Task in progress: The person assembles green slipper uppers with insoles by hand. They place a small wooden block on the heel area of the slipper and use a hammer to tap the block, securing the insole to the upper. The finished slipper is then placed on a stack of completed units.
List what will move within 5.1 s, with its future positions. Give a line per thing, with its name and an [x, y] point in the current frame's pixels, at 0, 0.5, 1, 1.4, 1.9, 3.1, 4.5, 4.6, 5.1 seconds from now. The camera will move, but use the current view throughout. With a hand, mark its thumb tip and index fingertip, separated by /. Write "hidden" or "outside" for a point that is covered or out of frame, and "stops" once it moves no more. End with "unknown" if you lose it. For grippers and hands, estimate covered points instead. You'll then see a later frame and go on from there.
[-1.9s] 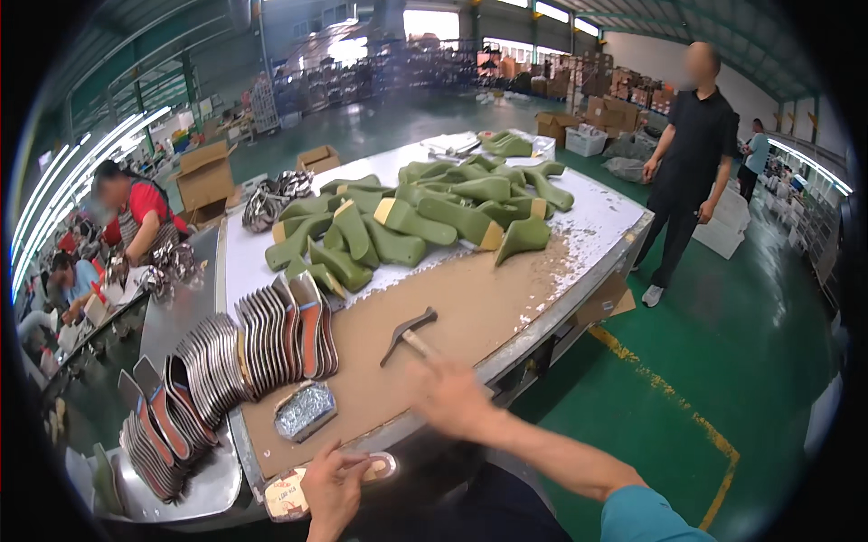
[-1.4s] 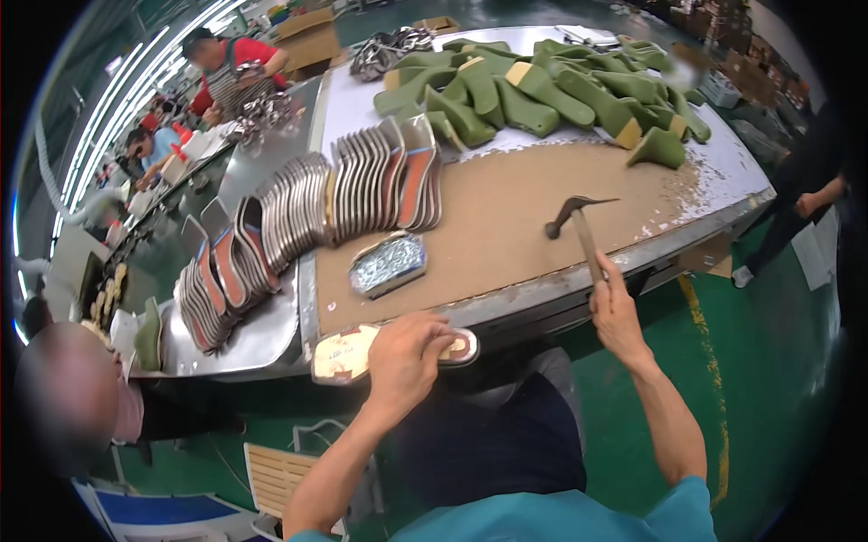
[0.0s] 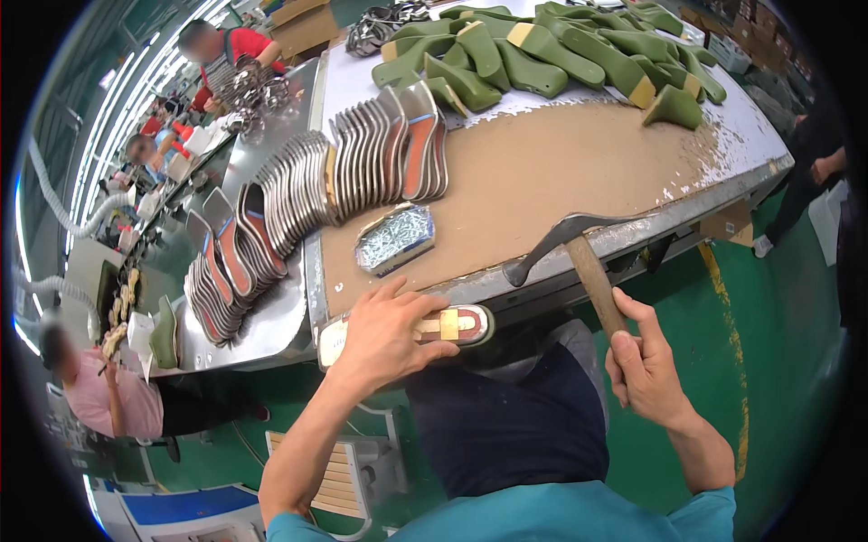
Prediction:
hammer with wooden handle: [591, 275] [579, 305] [634, 262] [529, 304] [545, 281] [565, 300] [564, 277] [563, 256] [604, 188]
green shoe last with insole: [406, 333] [407, 338] [408, 340] [406, 338] [409, 340] [410, 339] [409, 340] [407, 343] [143, 338]
left hand: [451, 350]/[442, 304] [455, 353]/[445, 309] [461, 351]/[446, 311] [464, 350]/[443, 310] [452, 360]/[437, 320] [450, 354]/[433, 319] [467, 353]/[446, 303] [463, 354]/[443, 310] [134, 338]/[132, 341]
right hand: [615, 341]/[610, 295] [601, 367]/[601, 320] [652, 363]/[668, 294] [584, 364]/[577, 312] [587, 349]/[588, 299] [573, 366]/[577, 316] [593, 333]/[599, 288] [596, 302]/[594, 263] [630, 219]/[624, 196]

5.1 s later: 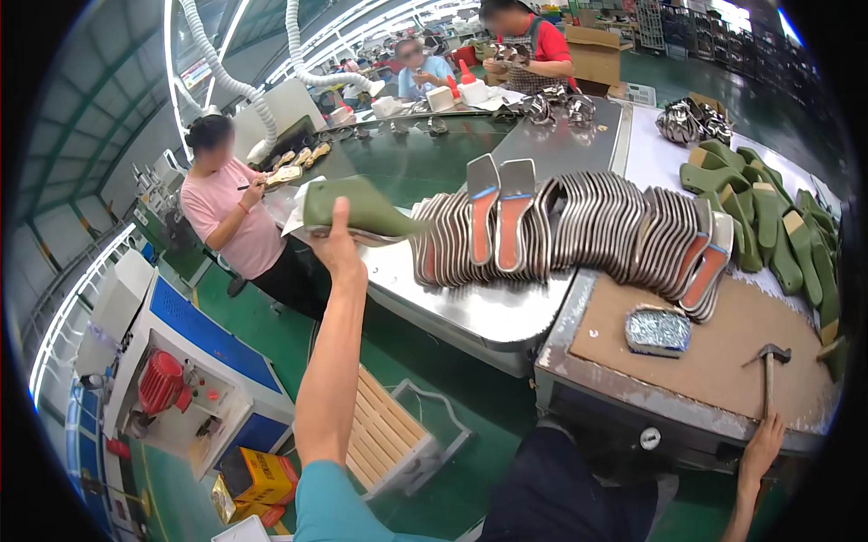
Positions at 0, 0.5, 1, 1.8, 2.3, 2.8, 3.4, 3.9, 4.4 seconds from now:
green shoe last with insole: [355, 213] [385, 244] [377, 237] stops
green shoe last: hidden hidden hidden hidden hidden hidden hidden [792, 425] [599, 462]
gold and orange insole: hidden hidden hidden [696, 259] [687, 242] [704, 253] [555, 347] [678, 382] [623, 397]
left hand: [353, 207]/[340, 205] [384, 259]/[381, 257] [376, 250]/[368, 247] [703, 300]/[697, 281] [680, 248]/[676, 245] [683, 257]/[698, 271] [558, 387]/[560, 370] [664, 390]/[671, 394] [570, 422]/[623, 418]
right hand: [765, 425]/[774, 405] [775, 431]/[783, 413] [775, 435]/[782, 418] [756, 430]/[765, 409] [746, 432]/[758, 406] [724, 452]/[726, 436] [813, 367]/[812, 359] unknown

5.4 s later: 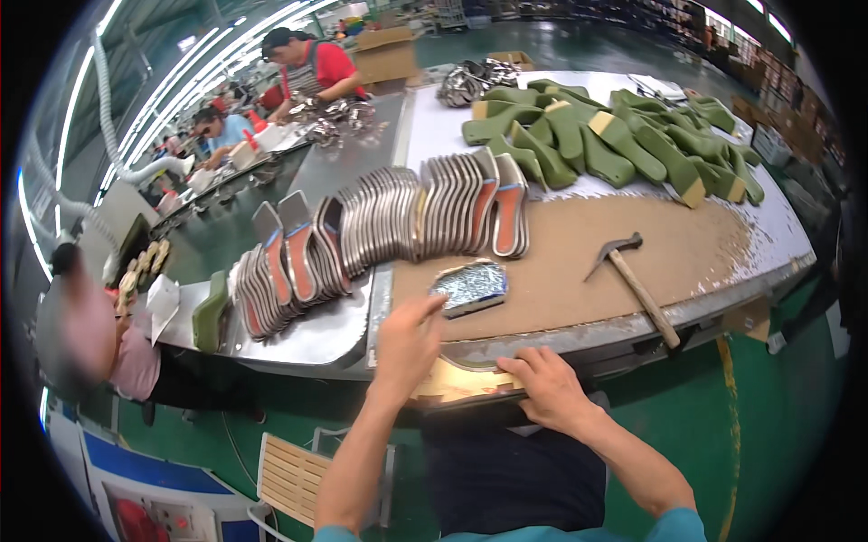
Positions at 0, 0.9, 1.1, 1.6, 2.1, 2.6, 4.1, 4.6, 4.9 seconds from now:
hammer with wooden handle: [635, 283] [635, 283] [635, 283] [635, 283] [635, 283] [626, 271] [625, 338] [704, 303] [611, 315]
left hand: [438, 320]/[440, 300] [475, 282]/[470, 278] [476, 281]/[471, 278] [465, 269]/[464, 262] [469, 347]/[469, 334] [498, 360]/[495, 351] [502, 405]/[499, 362] stops
right hand: [525, 394]/[503, 363] [528, 390]/[509, 361] [529, 391]/[510, 361] [526, 387]/[514, 359] [528, 378]/[514, 351] [614, 316]/[624, 279] [642, 401]/[651, 357] [670, 392]/[688, 345] [649, 383]/[655, 335]

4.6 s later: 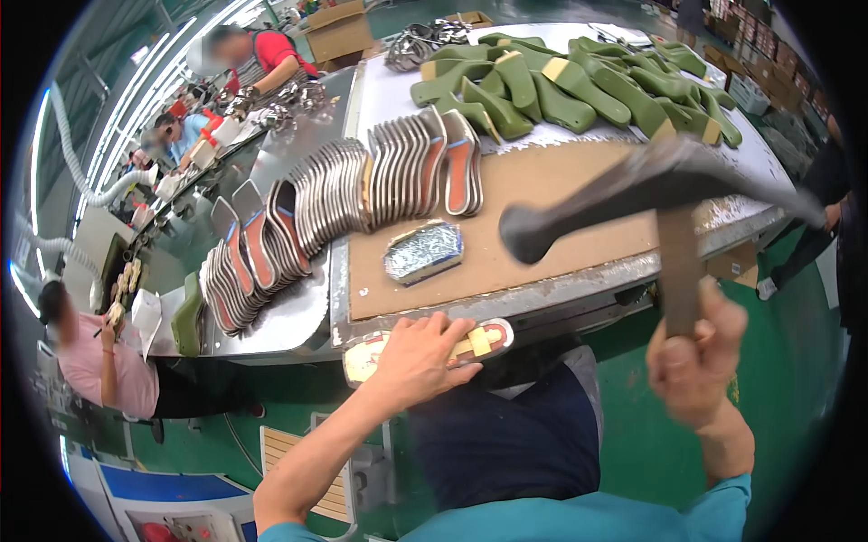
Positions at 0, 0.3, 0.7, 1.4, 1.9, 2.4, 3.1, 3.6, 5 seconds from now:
hammer with wooden handle: [678, 251] [569, 268] [579, 271] [568, 292] [566, 230] [556, 234] [584, 229] [596, 224] [566, 230]
green shoe last: [429, 354] [425, 355] [425, 354] [430, 350] [429, 347] [424, 352] [170, 347] [212, 340] [181, 311]
gold and orange insole: [429, 348] [426, 349] [425, 348] [429, 345] [426, 342] [419, 346] [187, 367] [228, 330] hidden
gold and orange insole: [233, 248] [233, 248] [233, 248] [233, 248] [233, 248] [233, 248] [233, 248] [233, 248] [165, 256]
left hand: [475, 368]/[468, 326] [474, 367]/[468, 325] [471, 368]/[466, 327] [471, 369]/[468, 326] [479, 368]/[480, 319] [487, 362]/[484, 326] [142, 353]/[144, 353] [225, 358]/[215, 372] [194, 266]/[177, 266]
right hand: [646, 353]/[661, 299] [621, 342]/[622, 289] [621, 351]/[624, 298] [598, 341]/[586, 302] [593, 273]/[580, 241] [583, 270]/[571, 241] [612, 253]/[606, 230] [630, 251]/[624, 229] [592, 256]/[592, 231]

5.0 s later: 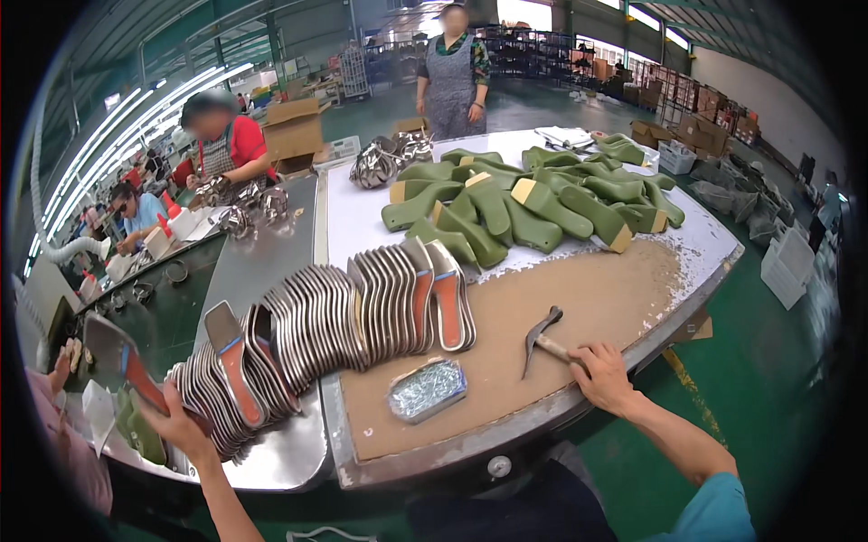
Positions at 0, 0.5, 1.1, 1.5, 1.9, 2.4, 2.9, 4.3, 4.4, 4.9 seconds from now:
hammer with wooden handle: [556, 350] [569, 361] stops
gold and orange insole: [136, 373] [311, 484] [399, 487] [407, 476] [420, 409] [483, 446] [428, 490] [438, 467] stops
green shoe last: [471, 236] [463, 235] [518, 273] [522, 275] [423, 457] [493, 470] [426, 509] [443, 480] stops
left hand: [167, 388]/[144, 380] [332, 510]/[315, 492] [399, 503]/[383, 479] [404, 490]/[389, 465] [375, 456]/[408, 421] [412, 472]/[376, 400] [358, 503]/[356, 480] [412, 385]/[406, 372] [412, 385]/[406, 375] [398, 375]/[397, 372]
right hand: [575, 365]/[574, 343] [478, 265]/[480, 237] [546, 308]/[535, 277] [533, 279]/[531, 270] [494, 495]/[489, 454] [538, 470]/[546, 434] [485, 500]/[463, 478] [481, 469]/[460, 433] stops

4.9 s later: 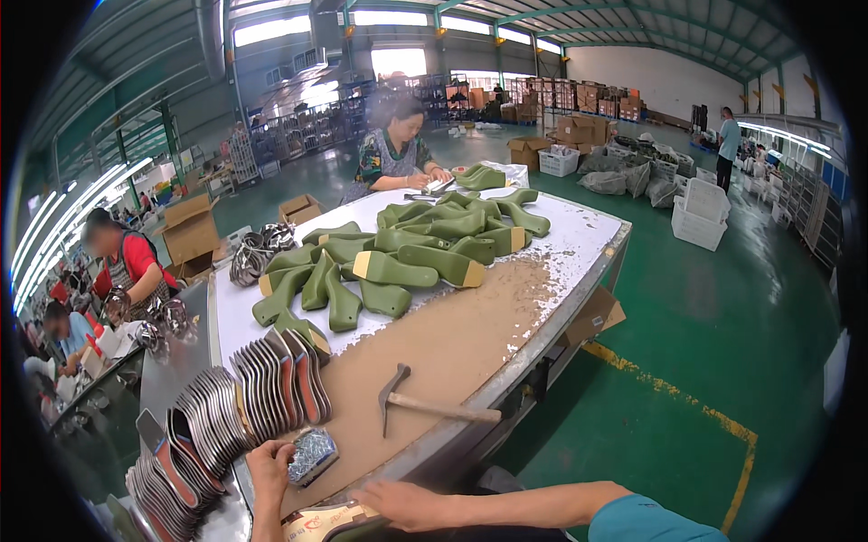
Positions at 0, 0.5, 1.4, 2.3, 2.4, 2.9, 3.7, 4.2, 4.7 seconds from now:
hammer with wooden handle: [429, 406] [429, 406] [426, 426] [439, 459] [442, 457] [398, 470] [427, 468] [423, 478] [411, 481]
gold and orange insole: [334, 518] [333, 532] [351, 536] stops
left hand: [290, 449]/[290, 446] [338, 508]/[338, 505] [369, 502]/[368, 500] [376, 503]/[375, 499] [377, 504]/[375, 498] [381, 502]/[376, 501] [385, 527]/[358, 505] [395, 534]/[359, 513] [394, 537]/[359, 516]
right hand: [389, 521]/[355, 491] [388, 519]/[354, 494] [470, 453]/[452, 428] [486, 491]/[464, 467] [488, 490]/[468, 464] [466, 493]/[435, 468] [480, 494]/[457, 470] [474, 492]/[452, 475] [468, 503]/[443, 481]

